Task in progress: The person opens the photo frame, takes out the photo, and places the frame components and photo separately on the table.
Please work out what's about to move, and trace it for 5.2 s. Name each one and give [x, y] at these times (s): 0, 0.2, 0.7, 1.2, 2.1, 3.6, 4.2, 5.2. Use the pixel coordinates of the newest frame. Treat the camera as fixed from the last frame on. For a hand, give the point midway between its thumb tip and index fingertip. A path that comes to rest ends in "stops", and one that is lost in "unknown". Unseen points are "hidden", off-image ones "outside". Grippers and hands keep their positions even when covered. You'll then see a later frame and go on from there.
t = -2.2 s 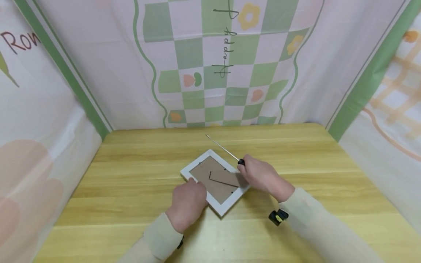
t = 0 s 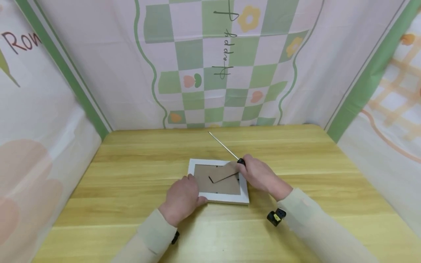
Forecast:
black-handled screwdriver: [236, 157] [235, 157] [236, 157] [240, 157] [248, 171] [245, 186] [249, 170] [247, 173]
left hand: [206, 191] [207, 192] [208, 191] [210, 185] stops
right hand: [250, 166] [250, 165] [250, 165] [255, 166] [261, 173] [258, 187] [262, 174] [261, 174]

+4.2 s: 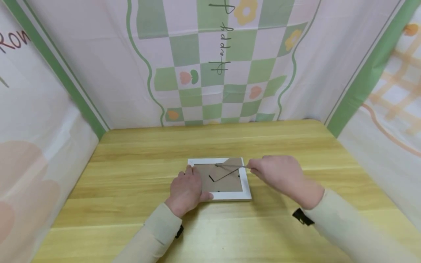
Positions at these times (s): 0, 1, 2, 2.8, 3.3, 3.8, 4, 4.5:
black-handled screwdriver: [247, 167] [246, 170] [247, 155] [248, 159] [247, 159] [247, 157] [247, 154] [246, 151]
right hand: [261, 172] [259, 171] [259, 155] [261, 161] [260, 161] [260, 157] [260, 154] [260, 149]

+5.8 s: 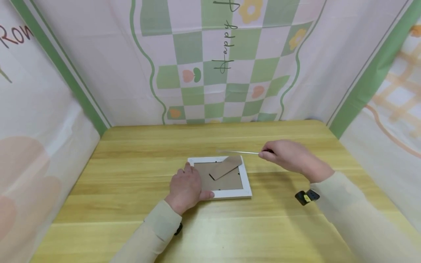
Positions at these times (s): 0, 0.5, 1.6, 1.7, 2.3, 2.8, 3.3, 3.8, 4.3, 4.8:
black-handled screwdriver: [255, 153] [254, 153] [249, 161] [248, 162] [246, 170] [244, 168] [245, 166] [243, 164] [240, 163] [239, 162]
left hand: [211, 184] [211, 185] [212, 191] [211, 190] [212, 175] [213, 178] [213, 185] [215, 194] [216, 195] [217, 198]
right hand: [269, 155] [267, 159] [261, 168] [261, 170] [257, 177] [254, 176] [254, 173] [253, 169] stops

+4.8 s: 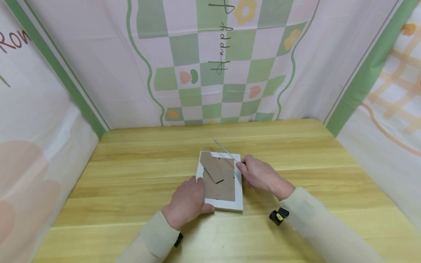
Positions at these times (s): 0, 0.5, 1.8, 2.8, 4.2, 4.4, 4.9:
black-handled screwdriver: [237, 161] [237, 159] [247, 168] [244, 172] [247, 161] stops
left hand: [216, 197] [217, 198] [217, 186] stops
right hand: [248, 166] [248, 165] [260, 172] [258, 175] [259, 164] stops

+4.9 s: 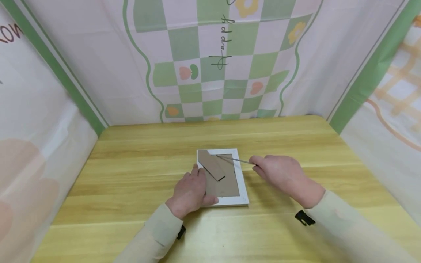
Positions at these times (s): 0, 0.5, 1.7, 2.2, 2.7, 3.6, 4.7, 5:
black-handled screwdriver: [249, 162] [248, 154] [252, 151] [251, 155] [250, 149] [249, 144] [251, 148] [254, 148]
right hand: [262, 166] [263, 158] [266, 154] [265, 157] [264, 150] [263, 142] [264, 148] [265, 148]

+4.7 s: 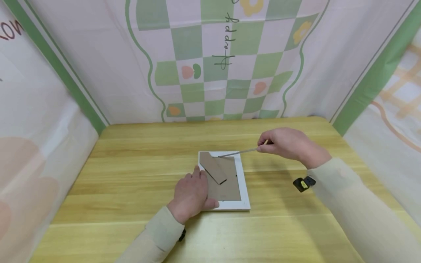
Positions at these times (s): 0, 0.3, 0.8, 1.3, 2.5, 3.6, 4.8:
black-handled screwdriver: [253, 150] [256, 149] [255, 151] [256, 153] [254, 158] [254, 159] [256, 161]
left hand: [219, 188] [218, 190] [218, 193] [218, 192] [211, 180] [213, 186] [214, 191]
right hand: [267, 149] [268, 149] [272, 158] [271, 160] [269, 164] [268, 166] [271, 167]

